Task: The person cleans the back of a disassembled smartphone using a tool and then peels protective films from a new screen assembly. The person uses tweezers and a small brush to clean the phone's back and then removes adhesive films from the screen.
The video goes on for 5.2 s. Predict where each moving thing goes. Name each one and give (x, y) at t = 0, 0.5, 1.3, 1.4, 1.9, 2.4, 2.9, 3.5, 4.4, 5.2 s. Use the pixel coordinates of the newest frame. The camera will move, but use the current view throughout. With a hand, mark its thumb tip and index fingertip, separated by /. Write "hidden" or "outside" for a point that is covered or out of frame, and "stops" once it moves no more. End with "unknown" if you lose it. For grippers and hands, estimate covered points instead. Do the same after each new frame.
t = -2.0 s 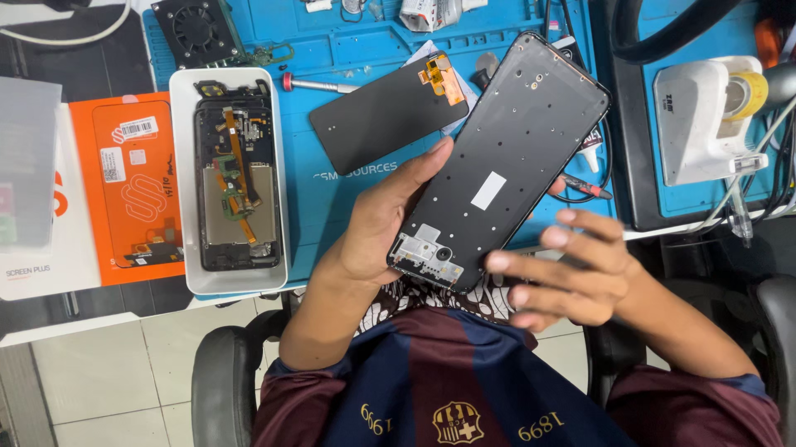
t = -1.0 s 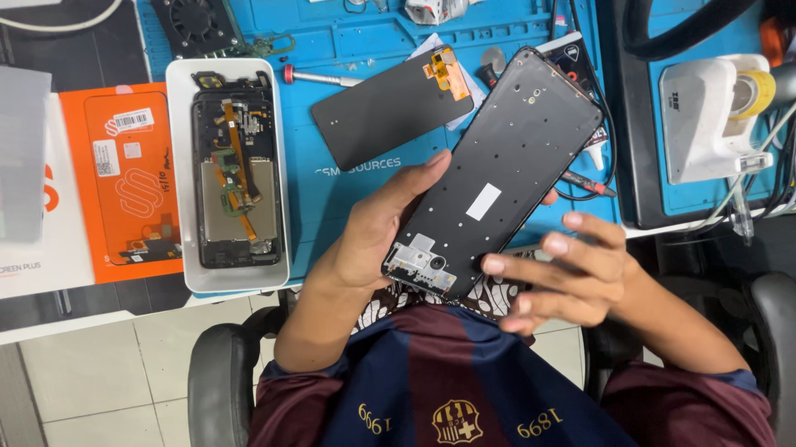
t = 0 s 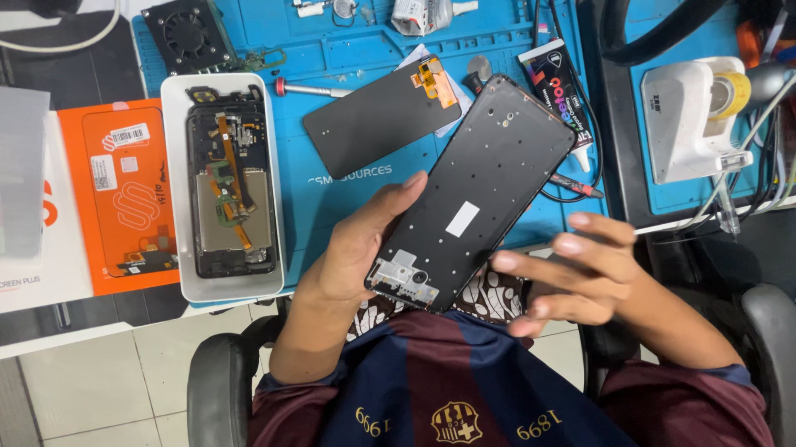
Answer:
black smartphone frame: (471, 194) (466, 207) (455, 223) (453, 226) (446, 220) (424, 235) (424, 240) (411, 234) (405, 232) (404, 220)
left hand: (409, 248)/(421, 185) (394, 220)/(423, 194) (389, 205)/(417, 219) (388, 206)/(419, 225) (379, 203)/(412, 220) (359, 218)/(390, 217) (359, 226)/(385, 237) (340, 225)/(374, 226) (335, 223)/(369, 224) (328, 219)/(361, 212)
right hand: (508, 327)/(533, 281) (525, 329)/(558, 281) (556, 306)/(587, 251) (578, 304)/(617, 257) (573, 275)/(615, 218) (579, 277)/(639, 211) (531, 300)/(618, 228) (539, 306)/(634, 258) (535, 300)/(644, 238) (515, 307)/(590, 249)

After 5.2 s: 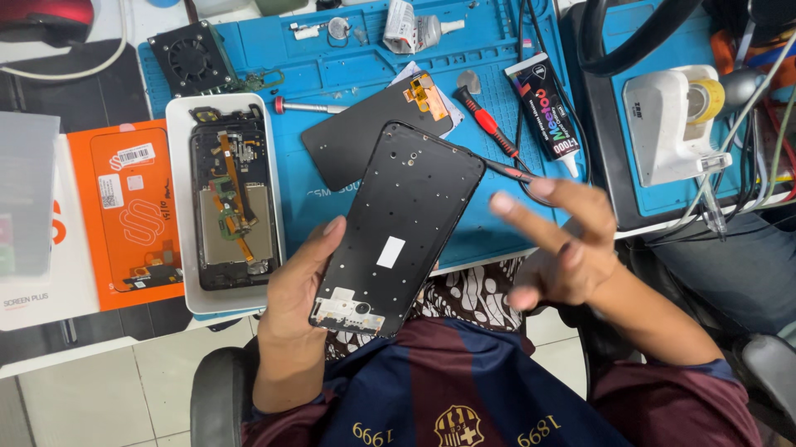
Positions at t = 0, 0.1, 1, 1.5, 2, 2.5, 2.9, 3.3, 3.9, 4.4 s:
black smartphone frame: (398, 228) (403, 229) (400, 209) (404, 198) (415, 188) (445, 206) (457, 215) (469, 240) (463, 235) (462, 231)
left hand: (326, 230)/(357, 222) (333, 227)/(365, 222) (337, 197)/(408, 190) (339, 192)/(414, 188) (367, 215)/(432, 190) (405, 245)/(441, 175) (407, 239)/(472, 207) (409, 243)/(483, 238) (407, 244)/(473, 230) (406, 239)/(472, 224)
right hand: (506, 303)/(567, 238) (498, 273)/(565, 203) (490, 355)/(505, 279) (528, 333)/(535, 241) (580, 179)/(586, 179) (603, 189)/(608, 188) (623, 132)/(611, 123) (568, 135)/(560, 120) (531, 152)/(520, 96) (539, 139)/(527, 91)

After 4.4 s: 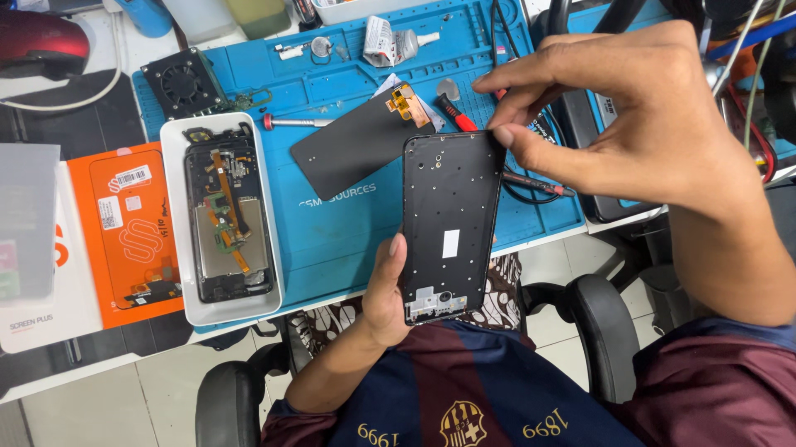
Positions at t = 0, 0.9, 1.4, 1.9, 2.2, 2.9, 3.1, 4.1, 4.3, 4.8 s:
left hand: (397, 236)/(462, 219) (390, 229)/(463, 219) (394, 228)/(463, 219) (394, 231)/(462, 221) (394, 230)/(461, 218) (385, 232)/(449, 218) (383, 232)/(451, 219) (403, 240)/(449, 235) (401, 237)/(447, 228) (402, 233)/(471, 226)
right hand: (513, 128)/(496, 83) (523, 124)/(501, 90) (516, 122)/(502, 79) (514, 126)/(503, 77) (514, 104)/(507, 65) (542, 93)/(559, 46) (514, 130)/(532, 84) (520, 225)/(517, 182) (519, 239)/(512, 208) (556, 213)/(557, 194)

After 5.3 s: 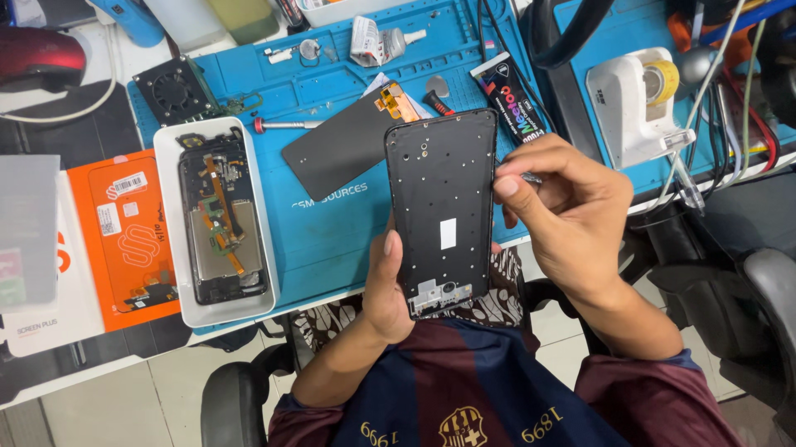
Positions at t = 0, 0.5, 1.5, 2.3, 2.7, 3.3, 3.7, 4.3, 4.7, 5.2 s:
black smartphone frame: (443, 211) (441, 210) (422, 198) (436, 204) (435, 201) (428, 198) stops
left hand: (387, 230)/(453, 193) (390, 232)/(443, 188) (367, 220)/(446, 201) (405, 244)/(430, 166) (394, 239)/(419, 158) (383, 230)/(427, 166) (390, 235)/(405, 154) (394, 235)/(422, 157) (385, 228)/(408, 151) (390, 232)/(409, 153)
right hand: (500, 182)/(503, 173) (494, 170)/(490, 176) (529, 175)/(514, 161) (486, 196)/(485, 189) (485, 192)/(481, 189) (500, 176)/(493, 181) (482, 190)/(480, 175) (481, 186)/(481, 181) (482, 185)/(479, 178) (475, 187)/(479, 180)

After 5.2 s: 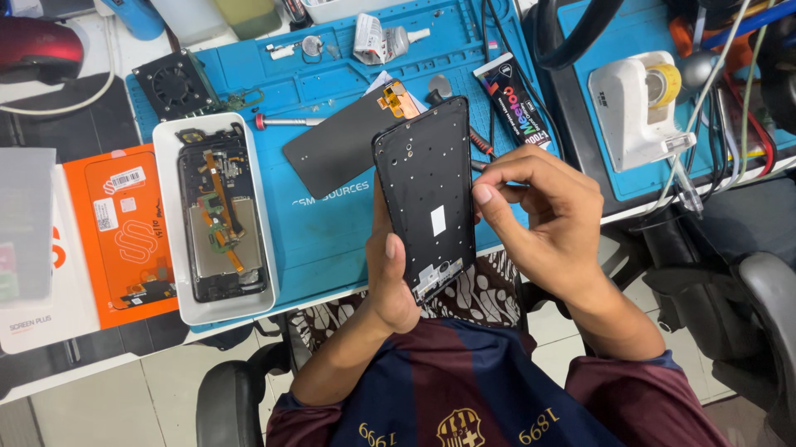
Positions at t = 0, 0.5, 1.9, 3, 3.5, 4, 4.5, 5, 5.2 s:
black smartphone frame: (428, 197) (423, 194) (415, 177) (400, 170) (349, 169) (368, 178) (410, 208) (428, 211) (428, 214)
left hand: (393, 233)/(411, 153) (382, 225)/(419, 170) (361, 193)/(413, 180) (362, 214)/(419, 176) (311, 208)/(351, 140) (394, 242)/(335, 144) (442, 265)/(302, 144) (466, 260)/(336, 142) (467, 258)/(374, 149)
right hand: (479, 188)/(482, 182) (494, 174)/(489, 179) (505, 291)/(477, 199) (566, 209)/(581, 217) (613, 167)/(586, 187) (563, 152)/(572, 151) (597, 132)/(599, 123) (604, 134)/(601, 126) (588, 145)/(598, 140)

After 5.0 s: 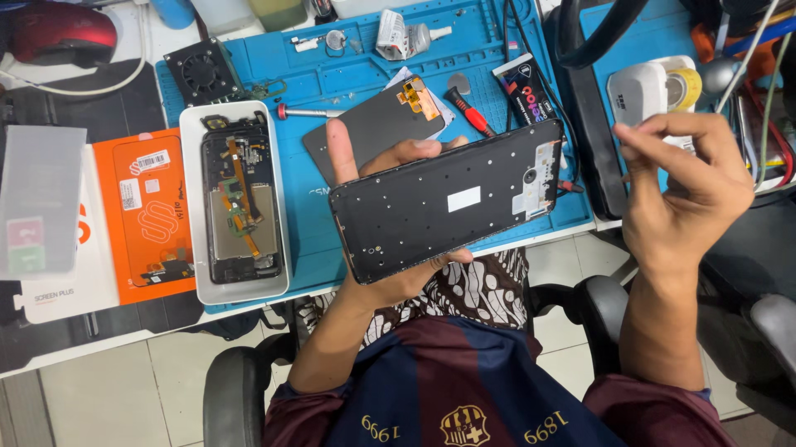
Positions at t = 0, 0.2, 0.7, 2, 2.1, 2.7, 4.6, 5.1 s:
black smartphone frame: (448, 201) (448, 204) (299, 177) (362, 143) (358, 148) (351, 158) (377, 174) (383, 176)
red and black screwdriver: (475, 117) (475, 117) (475, 117) (497, 115) (497, 112) hidden (462, 108) hidden
left hand: (482, 253)/(363, 128) (483, 251)/(400, 136) (305, 259)/(274, 136) (322, 182)/(381, 119) (332, 190)/(377, 120) (372, 198)/(394, 152) (360, 195)/(404, 151) (362, 195)/(408, 151)
right hand: (623, 137)/(621, 129) (606, 147)/(617, 142) (593, 146)/(589, 163) (509, 138)/(515, 116) (506, 133)/(512, 110) (462, 91)/(454, 71) outside unknown

